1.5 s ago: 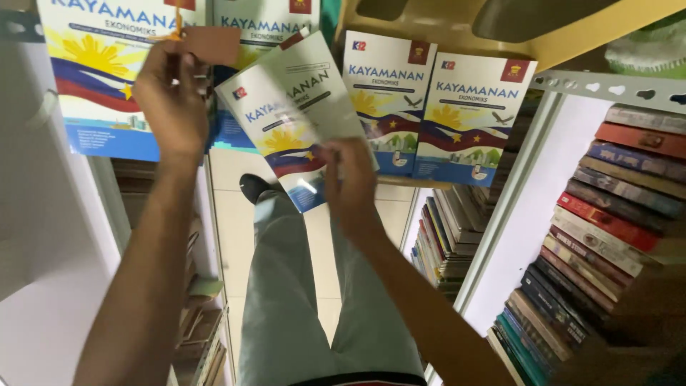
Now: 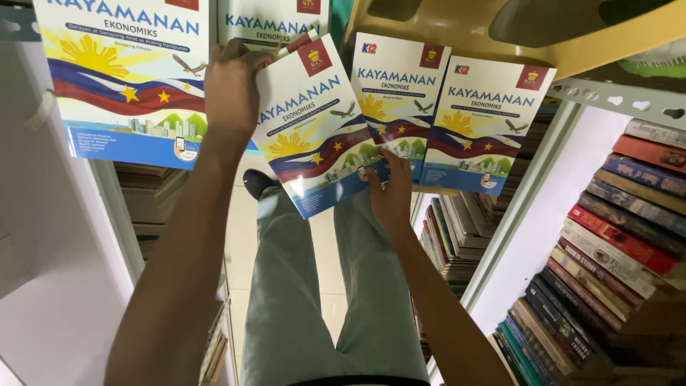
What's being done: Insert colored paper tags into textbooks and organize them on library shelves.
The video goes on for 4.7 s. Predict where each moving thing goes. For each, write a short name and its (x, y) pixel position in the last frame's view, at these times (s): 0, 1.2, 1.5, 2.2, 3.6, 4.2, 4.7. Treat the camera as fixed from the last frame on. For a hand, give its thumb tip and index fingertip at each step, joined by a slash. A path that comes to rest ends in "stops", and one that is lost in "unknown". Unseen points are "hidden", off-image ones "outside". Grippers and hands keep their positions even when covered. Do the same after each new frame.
Kayamanan Ekonomiks textbook: (313, 127) (293, 307) outside outside outside outside outside
brown paper tag with orange yarn: (274, 51) hidden hidden outside hidden hidden hidden
left hand: (253, 66)/(270, 54) (263, 299)/(276, 273) outside outside outside outside outside
right hand: (369, 169)/(382, 149) (333, 378)/(348, 339) outside outside outside outside outside

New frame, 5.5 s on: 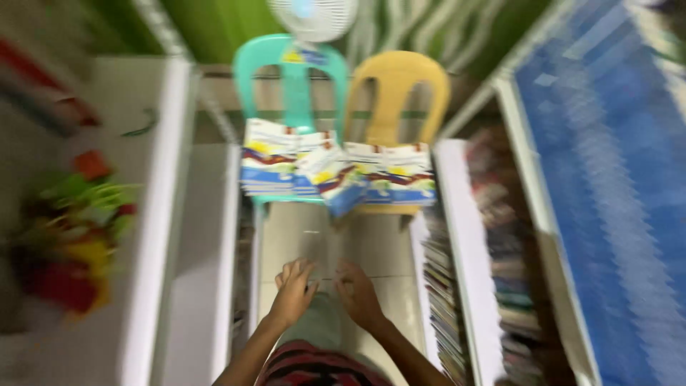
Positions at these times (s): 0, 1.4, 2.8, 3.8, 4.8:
bunch of dark paper tags with green yarn: hidden (89, 194) (83, 242) (355, 194) (350, 178)
left hand: (320, 286)/(318, 264) (67, 195)/(57, 194) (85, 245)/(89, 241) (356, 196)/(358, 197) (350, 177)/(351, 181)
right hand: (338, 279)/(341, 261) (123, 201)/(112, 167) (125, 185)/(104, 181) (362, 187)/(360, 189) (363, 184)/(361, 183)

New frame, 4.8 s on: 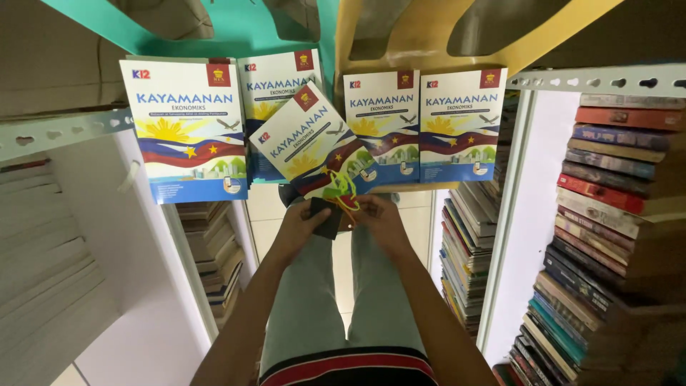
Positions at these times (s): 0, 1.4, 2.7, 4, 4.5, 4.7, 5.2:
Kayamanan Ekonomiks textbook: (311, 145) (311, 144) (323, 156) (373, 344) outside outside outside
bunch of dark paper tags with green yarn: (329, 211) (402, 115) stops
paper tag with orange yarn: (349, 212) (327, 148) (306, 88) hidden outside outside outside
left hand: (330, 212)/(332, 209) (319, 144)/(322, 139) (283, 103)/(298, 96) (368, 354)/(373, 339) outside outside outside
right hand: (355, 212)/(353, 201) (371, 147)/(378, 132) (365, 193)/(368, 183) outside/(401, 382) outside outside outside

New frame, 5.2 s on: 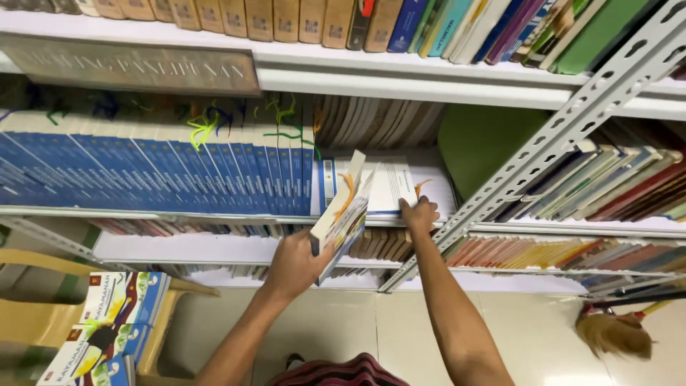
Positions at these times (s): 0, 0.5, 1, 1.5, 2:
Kayamanan Ekonomiks textbook: (343, 220) (363, 166) (309, 170) (313, 164) (311, 165)
paper tag with orange yarn: (347, 191) (370, 138) (307, 128) stops
left hand: (335, 245)/(329, 235) (353, 192)/(347, 185) (323, 182)/(328, 150) (324, 180)/(329, 155) (319, 209)/(323, 194)
right hand: (400, 203)/(421, 200) (353, 210)/(364, 186) (310, 215)/(312, 196) (402, 203)/(423, 203) (396, 203)/(415, 201)

